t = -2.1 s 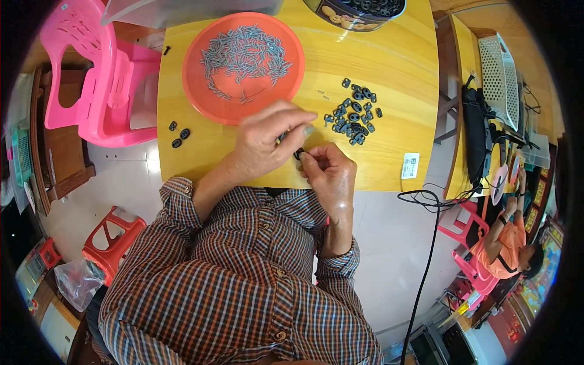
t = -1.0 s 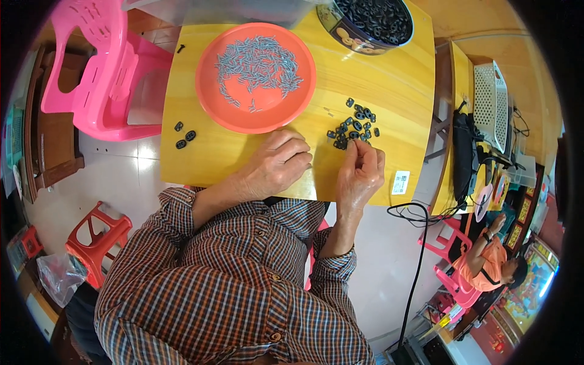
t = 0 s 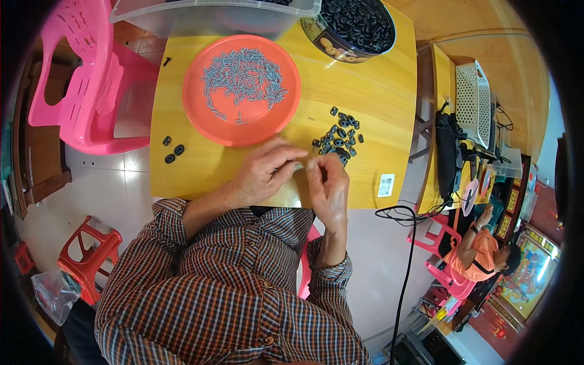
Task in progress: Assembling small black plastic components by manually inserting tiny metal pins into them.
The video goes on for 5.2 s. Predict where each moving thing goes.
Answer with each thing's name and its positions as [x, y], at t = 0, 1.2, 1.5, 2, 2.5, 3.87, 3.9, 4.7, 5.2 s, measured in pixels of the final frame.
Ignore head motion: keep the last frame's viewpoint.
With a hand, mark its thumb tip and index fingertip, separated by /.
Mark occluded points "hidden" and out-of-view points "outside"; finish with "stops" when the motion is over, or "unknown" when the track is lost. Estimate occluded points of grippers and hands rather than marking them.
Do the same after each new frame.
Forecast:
small black plastic insert: hidden [339, 161] [343, 161] [327, 163] [319, 164] [320, 164] [319, 164] [326, 164] [325, 165]
left hand: [294, 163]/[300, 153] [302, 170]/[301, 172] [305, 168]/[306, 170] [310, 159]/[314, 161] [315, 158]/[318, 157] [317, 157]/[319, 157] [316, 157]/[319, 157] [318, 160]/[321, 161] [317, 160]/[319, 162]
right hand: [315, 159]/[318, 164] [345, 165]/[349, 161] [346, 164]/[347, 163] [335, 166]/[331, 164] [328, 169]/[322, 167] [327, 168]/[323, 167] [326, 168]/[322, 167] [333, 169]/[326, 169] [330, 170]/[325, 172]

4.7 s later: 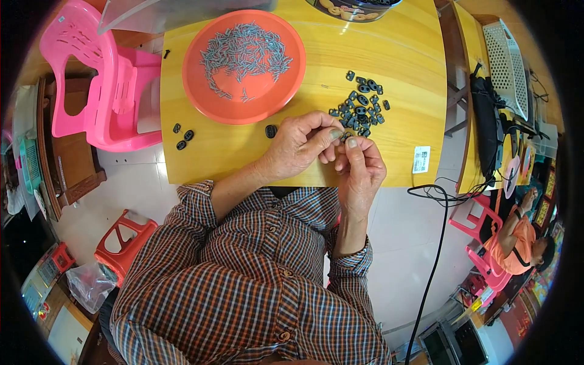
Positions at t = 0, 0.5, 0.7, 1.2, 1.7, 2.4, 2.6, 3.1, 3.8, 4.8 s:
small black plastic insert: [346, 137] [345, 137] [342, 138] [343, 139] [349, 138] [346, 139] [345, 140] [348, 138] [345, 140] [377, 137]
left hand: [335, 132]/[341, 133] [335, 132]/[339, 134] [334, 134]/[336, 137] [336, 135]/[336, 135] [336, 133]/[339, 132] [335, 137]/[338, 139] [334, 138]/[335, 139] [336, 134]/[339, 135] [335, 135]/[335, 137] [344, 114]/[354, 108]
right hand: [354, 142]/[347, 142] [351, 143]/[347, 145] [348, 143]/[346, 146] [351, 142]/[345, 143] [354, 143]/[349, 146] [352, 144]/[348, 148] [349, 145]/[347, 150] [354, 143]/[348, 148] [350, 145]/[347, 149] [383, 141]/[378, 148]

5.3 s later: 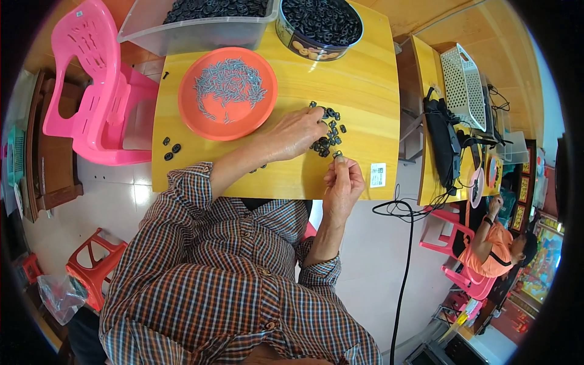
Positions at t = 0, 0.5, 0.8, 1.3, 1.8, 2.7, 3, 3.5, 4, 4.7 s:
left hand: [312, 138]/[317, 134] [312, 147]/[321, 135] [311, 152]/[319, 141] [312, 158]/[326, 143] [314, 156]/[326, 143] [311, 151]/[322, 144] [311, 151]/[323, 142] [312, 153]/[324, 142] [312, 153]/[321, 141] [310, 149]/[319, 144]

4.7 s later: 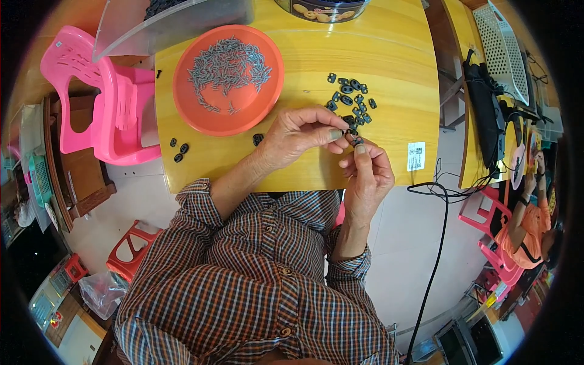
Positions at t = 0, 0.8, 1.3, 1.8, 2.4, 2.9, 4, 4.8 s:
left hand: [333, 133]/[343, 126] [335, 142]/[346, 118] [335, 131]/[343, 122] [333, 137]/[346, 119] [335, 138]/[346, 120] [334, 142]/[346, 123] [335, 146]/[347, 130] [335, 149]/[347, 134]

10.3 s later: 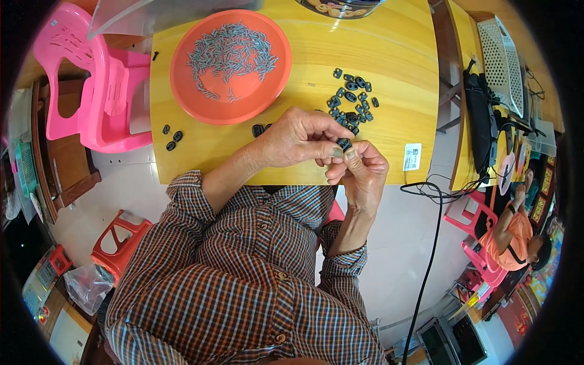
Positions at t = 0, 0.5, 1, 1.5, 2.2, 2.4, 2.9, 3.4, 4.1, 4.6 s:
black oval plastic housing: [344, 144] [348, 142] [342, 156] [309, 150] [306, 150] [307, 148] [307, 152] [295, 151] [295, 148] [287, 150]
left hand: [336, 151]/[348, 139] [339, 149]/[352, 133] [334, 166]/[344, 152] [286, 140]/[296, 128] [296, 155]/[306, 142] [297, 155]/[307, 139] [298, 163]/[308, 145] [267, 125]/[275, 107] [284, 151]/[294, 139] [274, 133]/[280, 124]
right hand: [350, 147]/[343, 155] [359, 146]/[348, 150] [355, 154]/[350, 165] [320, 149]/[318, 157] [319, 152]/[315, 158] [317, 152]/[313, 159] [319, 155]/[314, 161] [303, 155]/[303, 161] [303, 154]/[301, 153] [291, 158]/[295, 161]

